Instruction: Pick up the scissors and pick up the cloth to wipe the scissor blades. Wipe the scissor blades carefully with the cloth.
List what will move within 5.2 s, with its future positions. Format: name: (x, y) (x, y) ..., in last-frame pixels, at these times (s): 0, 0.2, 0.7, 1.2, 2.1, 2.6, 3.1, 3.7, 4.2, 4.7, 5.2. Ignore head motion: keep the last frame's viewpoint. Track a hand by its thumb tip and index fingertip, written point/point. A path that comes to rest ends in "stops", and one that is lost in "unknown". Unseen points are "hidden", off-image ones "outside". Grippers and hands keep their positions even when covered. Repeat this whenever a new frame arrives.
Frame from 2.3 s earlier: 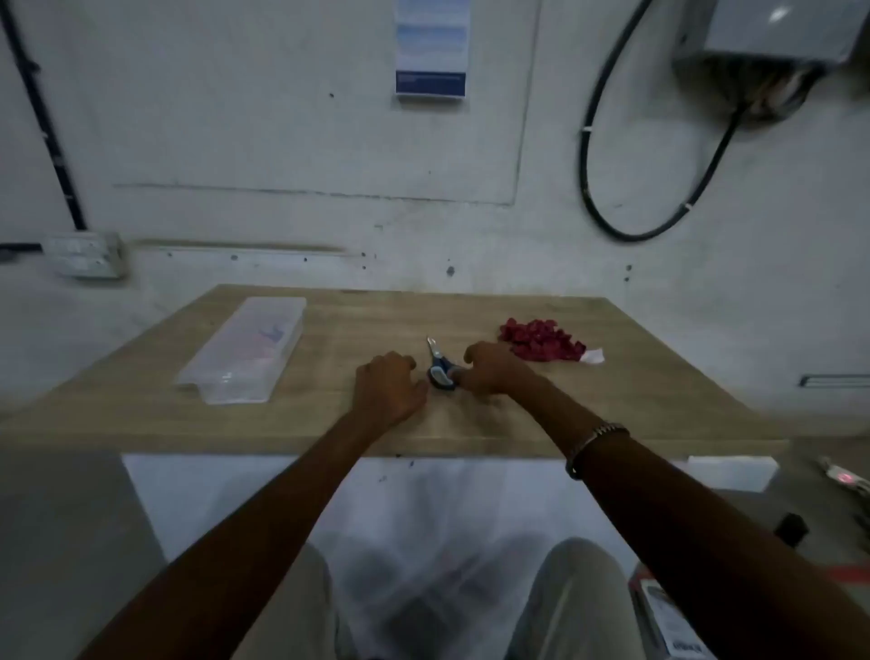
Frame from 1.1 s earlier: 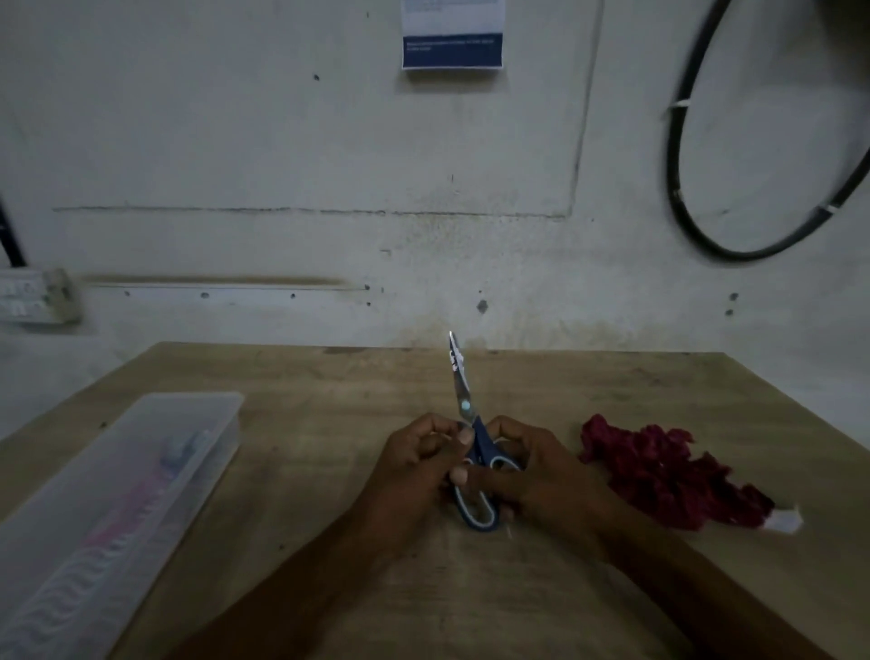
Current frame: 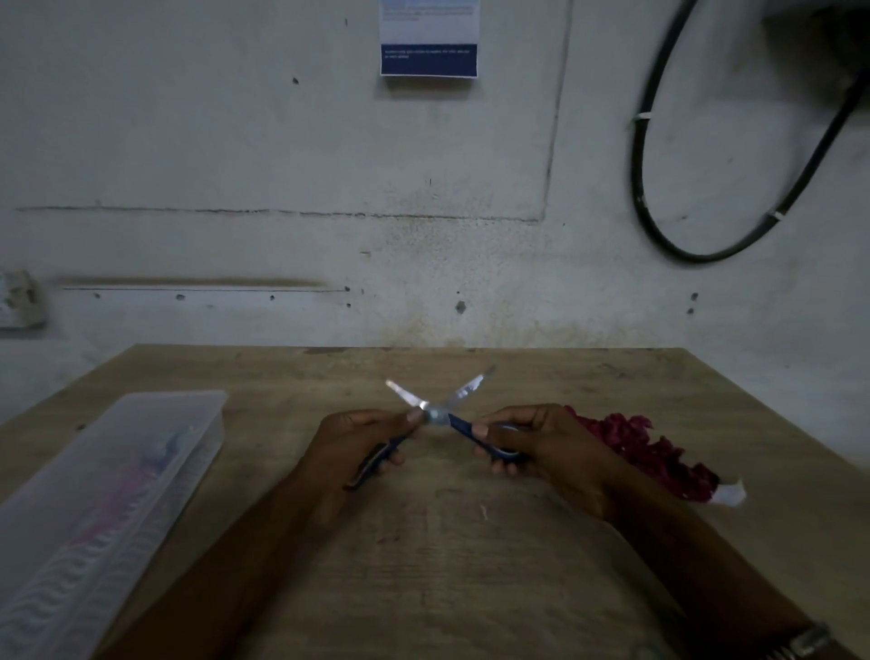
blue-handled scissors: (436, 414) (441, 386) (427, 406) (426, 415) (428, 421) (430, 420) (430, 420) (430, 421) (431, 423) (417, 421) (427, 427)
dark red cloth: (644, 452) (644, 452) (644, 452) (579, 422) (505, 407) (487, 420) (484, 409) (503, 403) (484, 411) (460, 431) (483, 418)
left hand: (412, 410)/(415, 416) (392, 400)/(398, 386) (414, 407)/(422, 400) (422, 414)/(415, 404) (425, 423)/(417, 411) (425, 426)/(420, 416) stops
right hand: (480, 429)/(471, 429) (482, 415)/(470, 418) (465, 426)/(454, 427) (552, 436)/(566, 418) (482, 409)/(484, 389) (479, 417)/(469, 407) (467, 410)/(465, 405) (491, 400)/(488, 397) (468, 412)/(465, 410) (446, 434)/(441, 424) (472, 416)/(468, 405)

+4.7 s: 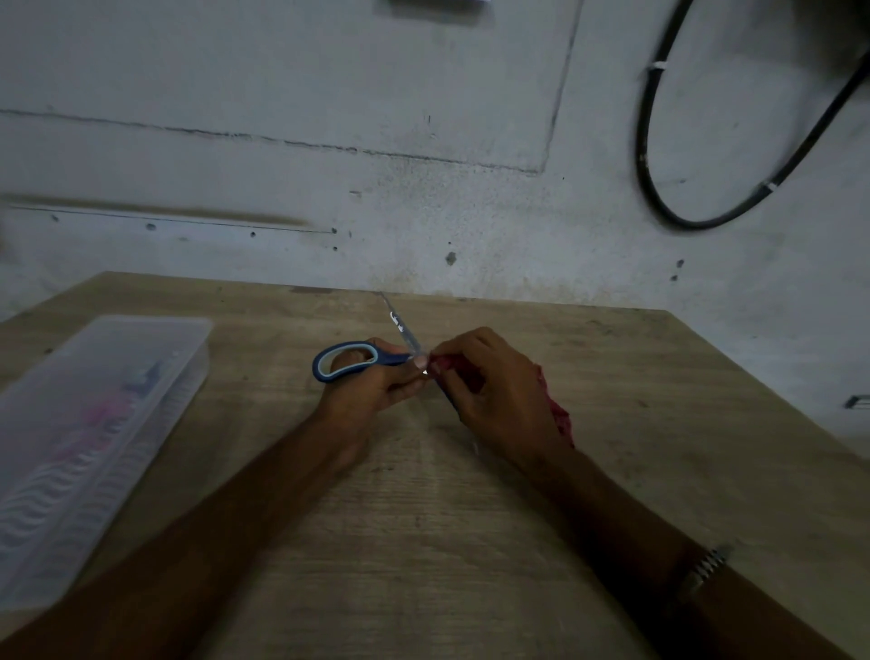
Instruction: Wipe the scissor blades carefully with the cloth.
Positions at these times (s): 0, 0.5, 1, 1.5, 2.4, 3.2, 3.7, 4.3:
dark red cloth: (459, 367) (482, 357) (493, 354) (494, 353) (445, 364) (465, 384) (460, 374) (488, 352)
right hand: (444, 371)/(439, 361) (469, 355)/(466, 345) (483, 347)/(481, 342) (472, 354)/(465, 341) (458, 385)/(446, 350) (463, 385)/(448, 364) (457, 371)/(451, 352) (483, 339)/(483, 332)

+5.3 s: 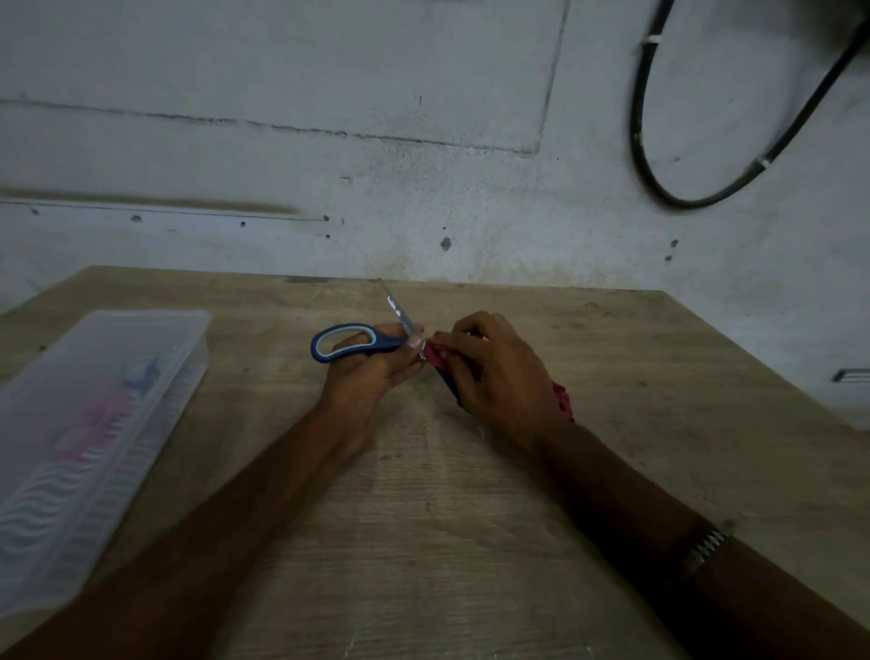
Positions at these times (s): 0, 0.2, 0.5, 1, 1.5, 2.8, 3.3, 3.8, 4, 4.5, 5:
blue-handled scissors: (415, 342) (420, 349) (414, 336) (423, 344) (422, 344) (423, 349) (422, 347) (418, 347) (438, 350) (416, 342) (419, 344)
dark red cloth: (438, 357) (456, 369) (432, 352) (453, 355) (485, 344) (462, 346) (491, 338) (493, 335) (587, 391) (555, 399) (564, 401)
right hand: (453, 355)/(438, 336) (466, 371)/(450, 353) (447, 353)/(437, 329) (460, 359)/(449, 338) (481, 344)/(474, 333) (462, 347)/(456, 342) (485, 335)/(483, 331) (488, 338)/(483, 334) (509, 339)/(506, 329) (449, 350)/(438, 338) (455, 355)/(442, 336)

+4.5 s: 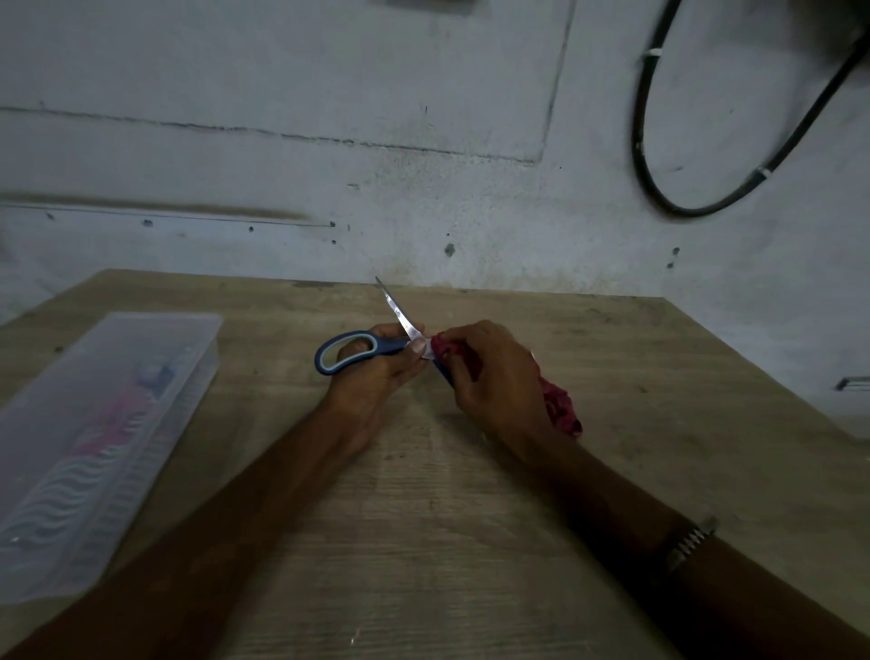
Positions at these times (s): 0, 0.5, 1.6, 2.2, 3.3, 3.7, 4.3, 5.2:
dark red cloth: (555, 401) (564, 403) (575, 391) (481, 338) (449, 351) (516, 329) (507, 338) (459, 350)
right hand: (452, 353)/(442, 341) (458, 358)/(445, 340) (473, 366)/(460, 331) (492, 358)/(479, 316) (455, 382)/(432, 331) (512, 360)/(509, 306) (503, 365)/(491, 313) (459, 375)/(435, 340)

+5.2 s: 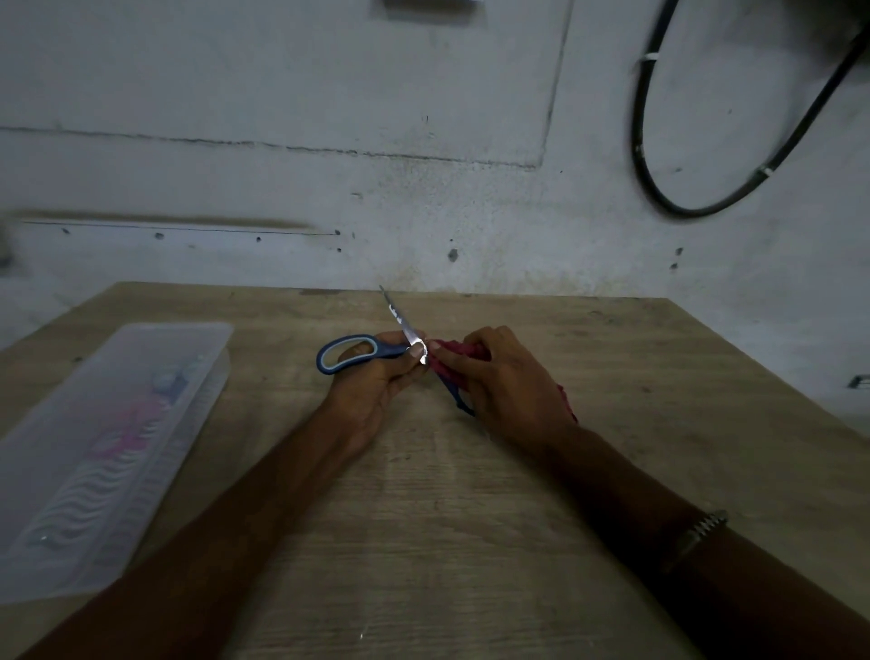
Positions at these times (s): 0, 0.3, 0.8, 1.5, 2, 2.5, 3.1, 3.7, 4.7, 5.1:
dark red cloth: (462, 354) (467, 351) (459, 353) (459, 356) (484, 354) (500, 344) (549, 384) (548, 390) (447, 352) (452, 356)
left hand: (418, 352)/(417, 338) (419, 353)/(420, 340) (420, 352)/(423, 339) (422, 352)/(425, 340) (419, 350)/(421, 340) (416, 347)/(416, 336) (414, 348)/(412, 336) (417, 347)/(417, 336) (435, 356)/(440, 348) (446, 358)/(444, 344)
right hand: (463, 378)/(439, 344) (467, 367)/(443, 339) (468, 367)/(445, 338) (465, 371)/(442, 347) (476, 368)/(459, 350) (489, 358)/(478, 328) (458, 391)/(441, 334) (462, 385)/(444, 331) (459, 371)/(452, 339) (463, 372)/(452, 344)

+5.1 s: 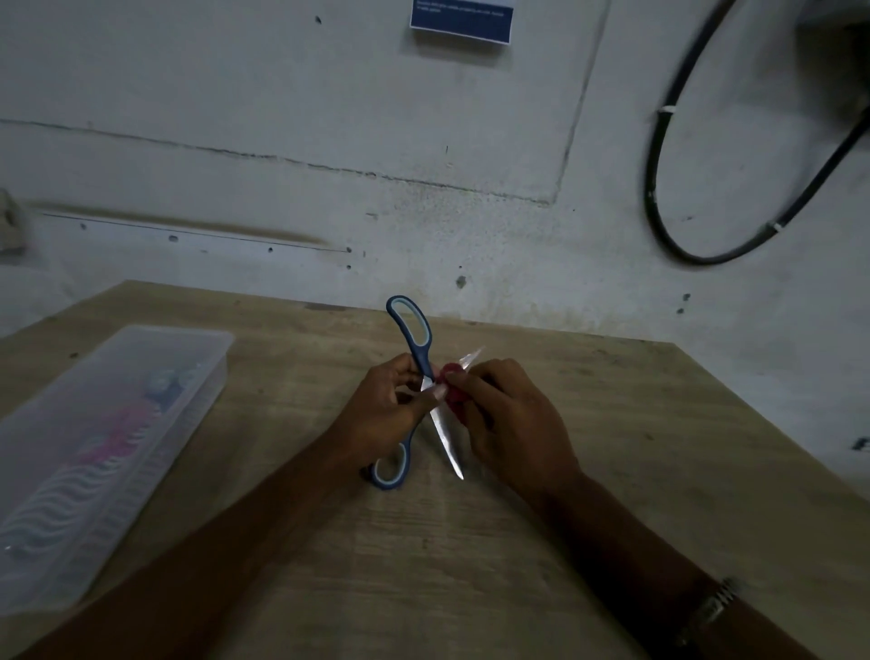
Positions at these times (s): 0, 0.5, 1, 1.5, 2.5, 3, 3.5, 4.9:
dark red cloth: (454, 385) (454, 384) (492, 353) (448, 383) (549, 410) (428, 375) (494, 432) (469, 350)
left hand: (447, 386)/(447, 372) (456, 399)/(444, 377) (459, 411)/(438, 385) (450, 413)/(439, 381) (447, 406)/(431, 379) (437, 409)/(427, 380) (446, 404)/(434, 377) (449, 406)/(434, 385)
right hand: (464, 402)/(455, 372) (461, 410)/(455, 371) (495, 388)/(486, 340) (453, 417)/(452, 373) (457, 392)/(454, 356) (441, 389)/(432, 377) (465, 361)/(461, 341) (465, 378)/(458, 349)

